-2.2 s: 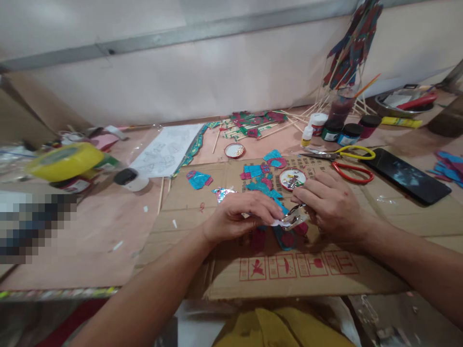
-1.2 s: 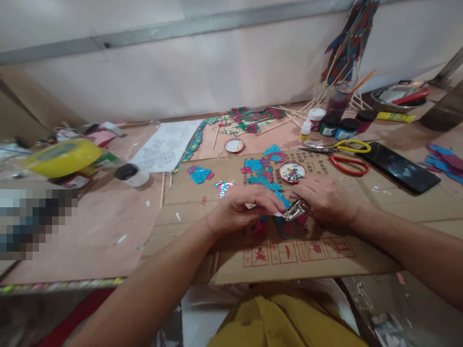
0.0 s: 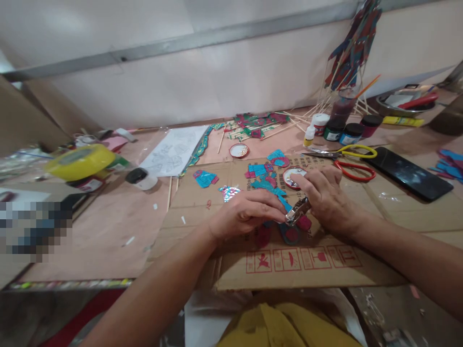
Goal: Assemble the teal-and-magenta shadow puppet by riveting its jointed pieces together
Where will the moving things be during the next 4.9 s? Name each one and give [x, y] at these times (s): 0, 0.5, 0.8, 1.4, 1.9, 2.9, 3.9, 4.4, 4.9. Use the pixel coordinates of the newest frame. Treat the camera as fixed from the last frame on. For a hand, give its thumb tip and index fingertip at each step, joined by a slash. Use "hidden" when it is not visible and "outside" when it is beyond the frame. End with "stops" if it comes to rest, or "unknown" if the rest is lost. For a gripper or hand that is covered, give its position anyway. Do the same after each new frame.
metal punch pliers: [298, 210] [298, 209] [299, 195] [310, 173] [311, 176] [300, 189] [298, 192] [298, 195] [298, 197]
striped magenta-and-teal puppet limb: [273, 221] [275, 219] [265, 197] [247, 175] [257, 177] [270, 198] [277, 199] [277, 204] [276, 204]
left hand: [276, 224]/[291, 227] [272, 219]/[286, 225] [266, 202]/[264, 196] [261, 181]/[246, 170] [264, 182]/[262, 175] [266, 200]/[280, 192] [267, 201]/[280, 196] [274, 206]/[283, 201] [277, 207]/[283, 202]
right hand: [309, 190]/[288, 179] [308, 194]/[285, 180] [308, 188]/[295, 174] [302, 186]/[304, 178] [306, 184]/[318, 179] [311, 184]/[304, 177] [309, 184]/[302, 182] stops

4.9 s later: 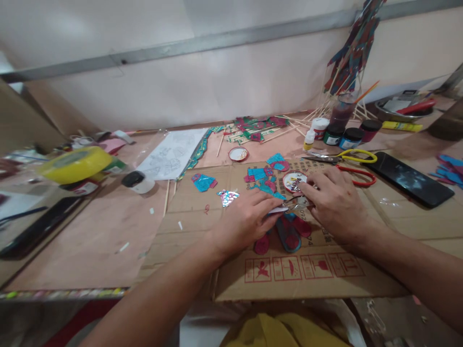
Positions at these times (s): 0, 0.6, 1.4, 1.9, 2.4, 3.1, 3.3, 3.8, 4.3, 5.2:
left hand: [278, 213]/[283, 207] [275, 211]/[283, 206] [277, 214]/[285, 209] [285, 221]/[283, 208] [289, 221]/[279, 217] [287, 210]/[288, 211] [285, 207]/[286, 207] [291, 209]/[283, 204] [272, 216]/[287, 197] [272, 199]/[276, 201]
right hand: [306, 192]/[299, 189] [307, 192]/[299, 188] [304, 192]/[300, 190] [305, 197]/[299, 196] [302, 202]/[298, 206] [303, 200]/[300, 205] [301, 198]/[292, 196] [300, 202]/[292, 193] [304, 202]/[295, 198] [316, 189]/[304, 186]

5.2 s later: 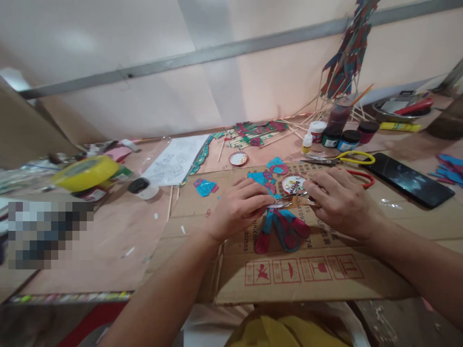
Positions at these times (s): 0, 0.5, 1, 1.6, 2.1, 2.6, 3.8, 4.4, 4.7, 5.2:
metal punch pliers: [298, 198] [298, 197] [299, 198] [297, 198] [298, 198] [302, 200] [294, 193] [293, 192] [300, 184] [304, 201]
striped magenta-and-teal puppet limb: [275, 205] [274, 205] [275, 206] [275, 205] [276, 206] [267, 214] [264, 198] [265, 201] [256, 191] [244, 222]
left hand: [270, 203]/[274, 204] [269, 204]/[276, 204] [269, 204]/[277, 205] [269, 204]/[277, 205] [269, 204]/[277, 206] [270, 210]/[278, 212] [277, 204]/[277, 202] [283, 205]/[281, 204] [272, 193]/[267, 191] [252, 219]/[251, 214]
right hand: [313, 191]/[302, 189] [314, 191]/[302, 188] [315, 192]/[303, 188] [314, 190]/[301, 186] [313, 191]/[300, 186] [311, 192]/[305, 194] [310, 193]/[300, 192] [310, 191]/[298, 166] [315, 188]/[298, 170] [298, 208]/[291, 207]

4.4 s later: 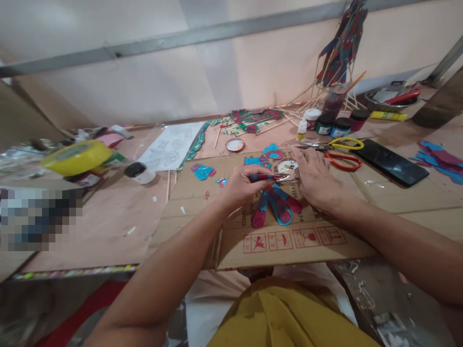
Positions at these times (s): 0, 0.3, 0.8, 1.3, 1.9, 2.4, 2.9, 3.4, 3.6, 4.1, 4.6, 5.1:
metal punch pliers: [287, 174] [294, 167] [296, 181] [287, 182] [299, 164] [295, 165] [292, 170] [294, 170] [294, 169] [295, 172] [296, 172] [303, 171]
teal-and-magenta puppet body: [271, 191] [271, 191] [271, 191] [271, 191] [272, 179] [256, 164] [234, 150] [233, 147] [232, 146] [231, 152] [229, 155] [220, 184]
striped magenta-and-teal puppet limb: [260, 177] [252, 169] [241, 200] [251, 198] stops
left hand: [278, 182]/[276, 182] [267, 172]/[262, 171] [249, 198]/[247, 194] [267, 185]/[253, 199] [278, 188]/[263, 196] [267, 165]/[261, 166] [246, 150]/[237, 150] [247, 155]/[241, 158] [249, 157]/[244, 163] [251, 168]/[246, 166] [250, 166]/[244, 166] [253, 179]/[241, 175]
right hand: [303, 173]/[292, 149] [307, 170]/[292, 154] [291, 187]/[285, 187] [289, 194]/[278, 185] [285, 182]/[282, 165] [282, 175]/[279, 166] [302, 177]/[293, 176] [304, 174]/[295, 170] [305, 174]/[296, 169] [306, 173]/[296, 167] [306, 171]/[297, 167] [311, 161]/[301, 158]

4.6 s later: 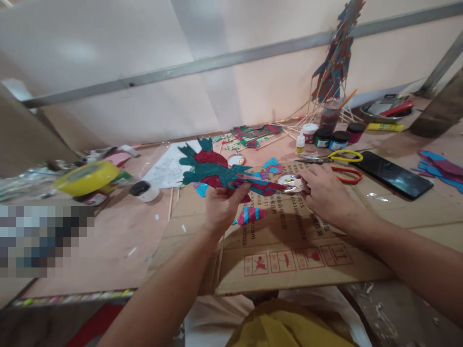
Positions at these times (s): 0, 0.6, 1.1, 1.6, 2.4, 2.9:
metal punch pliers: [297, 187] [302, 186] [302, 184] [304, 186] [298, 190] [296, 198]
teal-and-magenta puppet body: [229, 175] [219, 207] [225, 227] [224, 225] [217, 219] [218, 202]
left hand: [249, 184]/[244, 183] [252, 199]/[241, 194] [237, 228]/[239, 205] [235, 231]/[245, 206] [248, 213]/[248, 208] [254, 206]/[252, 203]
right hand: [306, 185]/[297, 182] [310, 177]/[300, 173] [314, 177]/[302, 170] [312, 177]/[301, 173] [304, 181]/[302, 182] [301, 189]/[299, 193]

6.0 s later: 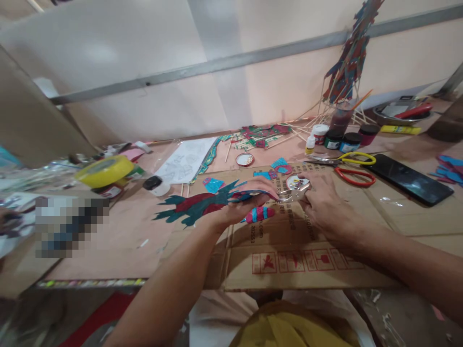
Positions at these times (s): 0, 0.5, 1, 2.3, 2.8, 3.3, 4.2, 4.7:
metal punch pliers: [295, 194] [294, 188] [290, 198] [285, 195] [285, 196] [284, 197] [287, 199] [290, 203]
teal-and-magenta puppet body: hidden [225, 173] [221, 174] [212, 183] [207, 183] [208, 184] [209, 184] [220, 206]
right hand: [300, 198]/[297, 202] [298, 196]/[294, 204] [297, 202]/[296, 210] [295, 202]/[294, 210] [295, 203]/[294, 211] [295, 203]/[292, 211] [290, 205]/[296, 206] [300, 205]/[303, 209]

